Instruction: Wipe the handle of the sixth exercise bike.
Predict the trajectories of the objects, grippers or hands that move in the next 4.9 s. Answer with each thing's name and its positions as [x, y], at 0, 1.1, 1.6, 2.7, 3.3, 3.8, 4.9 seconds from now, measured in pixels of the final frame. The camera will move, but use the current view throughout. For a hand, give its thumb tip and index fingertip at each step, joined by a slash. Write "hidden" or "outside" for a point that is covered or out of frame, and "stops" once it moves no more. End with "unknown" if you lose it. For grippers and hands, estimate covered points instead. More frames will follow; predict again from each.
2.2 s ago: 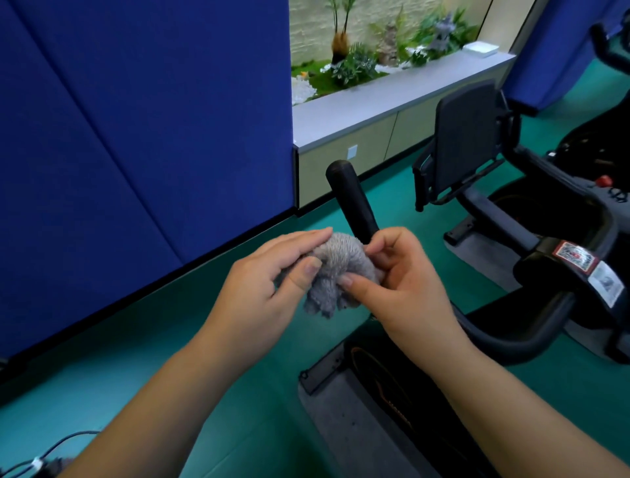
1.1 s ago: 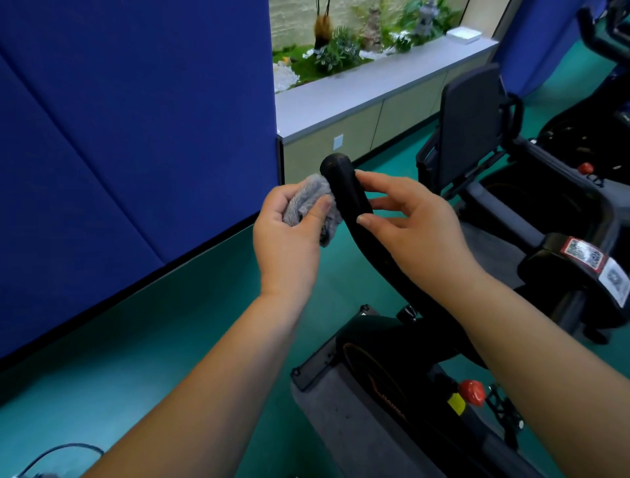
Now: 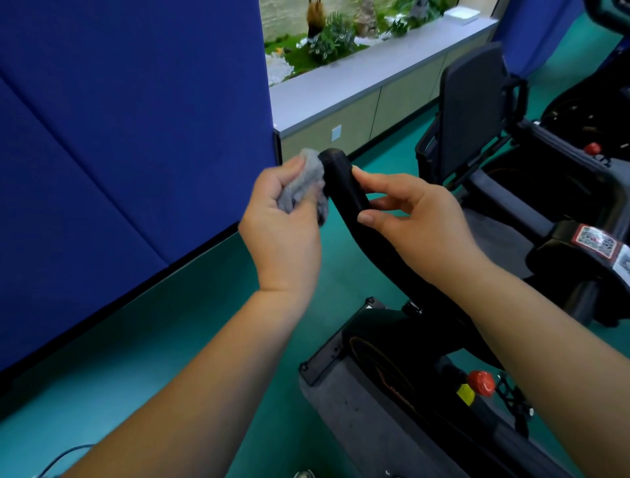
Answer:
gray rag: [307, 184] [416, 328] [456, 357] [506, 390] [552, 349] [555, 356] [625, 409]
left hand: [318, 188]/[309, 174] [421, 319]/[421, 304] [458, 342]/[460, 335] [500, 377]/[490, 371] [550, 336]/[535, 333] [552, 344]/[537, 335] [617, 390]/[628, 369]
right hand: [359, 215]/[352, 167] [420, 275]/[402, 252] [461, 302]/[440, 285] [581, 307]/[570, 303] [594, 312]/[576, 284] [586, 306]/[570, 282] [593, 306]/[572, 289]

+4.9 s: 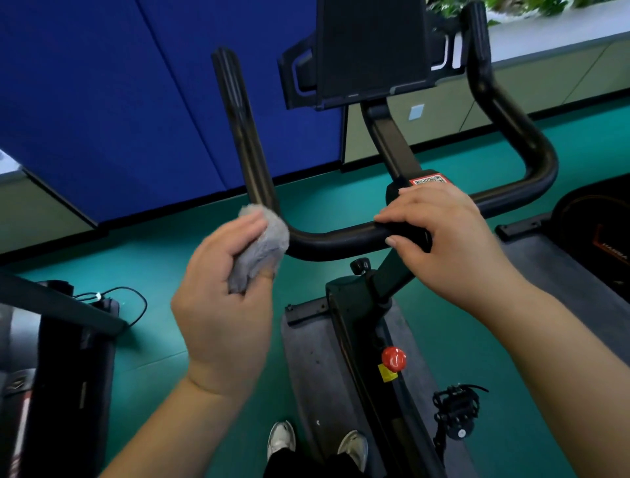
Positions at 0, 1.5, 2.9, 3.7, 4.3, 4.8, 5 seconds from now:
gray rag: [259, 246] [323, 220] [237, 92] [222, 111] [140, 210] [154, 194] [152, 181]
left hand: [278, 245]/[267, 215] [328, 235]/[332, 224] [220, 81]/[249, 82] [199, 132]/[223, 113] [153, 201]/[144, 196] [119, 192]/[126, 184] [108, 192]/[115, 176]
right hand: [388, 238]/[376, 217] [370, 240]/[377, 206] [250, 177]/[260, 150] [247, 164]/[254, 142] [114, 229]/[133, 168] [149, 199]/[152, 179] [150, 182]/[151, 167]

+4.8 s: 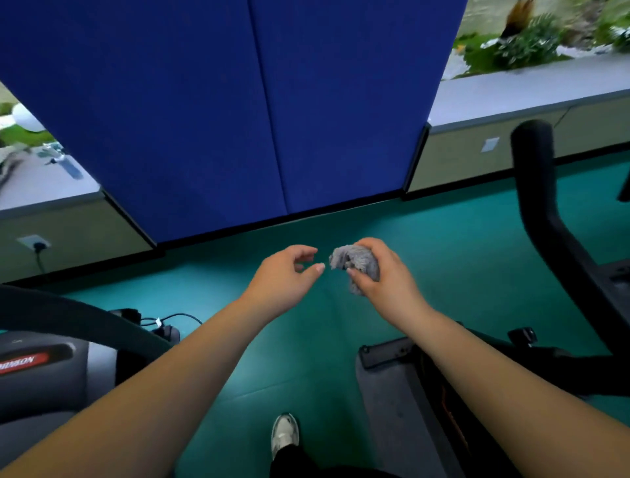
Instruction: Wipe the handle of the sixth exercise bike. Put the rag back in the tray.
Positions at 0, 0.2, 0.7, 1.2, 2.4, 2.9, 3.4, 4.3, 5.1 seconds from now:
gray rag: [355, 264] [331, 242] [343, 190] [392, 166] [562, 115] [622, 98] outside outside outside
left hand: [323, 263]/[318, 249] [280, 251]/[278, 230] [291, 204]/[292, 190] [347, 158]/[351, 149] [511, 103]/[519, 99] [568, 88]/[576, 86] [610, 65]/[617, 63] outside outside
right hand: [350, 270]/[353, 247] [330, 243]/[328, 225] [340, 181]/[347, 184] [392, 157]/[396, 161] [560, 109]/[562, 117] [622, 93]/[622, 97] outside outside outside

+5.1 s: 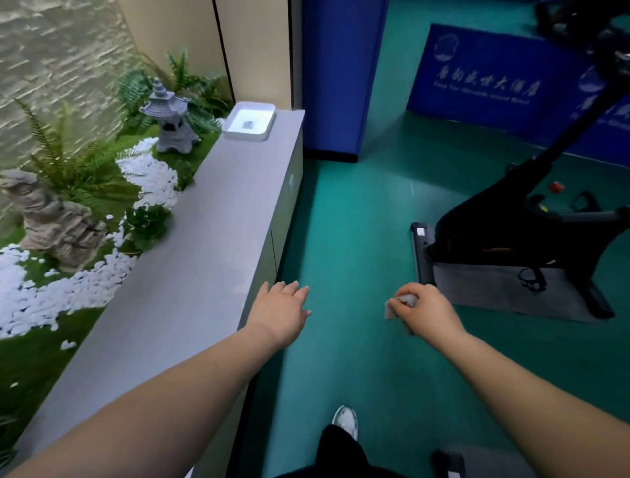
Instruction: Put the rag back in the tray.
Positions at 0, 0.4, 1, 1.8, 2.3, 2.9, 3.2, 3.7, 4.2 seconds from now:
gray rag: [401, 306] [402, 224] [382, 149] [379, 94] [347, 72] [304, 71] [281, 73] [258, 93] [247, 112]
left hand: [309, 305]/[306, 280] [327, 235]/[322, 220] [323, 155]/[321, 147] [339, 106]/[333, 101] [313, 91]/[306, 90] [287, 91]/[278, 93] [275, 94]/[266, 98] [258, 112]/[247, 113] [252, 128]/[236, 128]
right hand: [393, 303]/[396, 306] [395, 221]/[398, 221] [378, 146]/[380, 147] [374, 92]/[376, 93] [343, 71]/[344, 71] [301, 70]/[299, 72] [282, 76]/[278, 73] [264, 94]/[255, 92] [249, 114]/[244, 110]

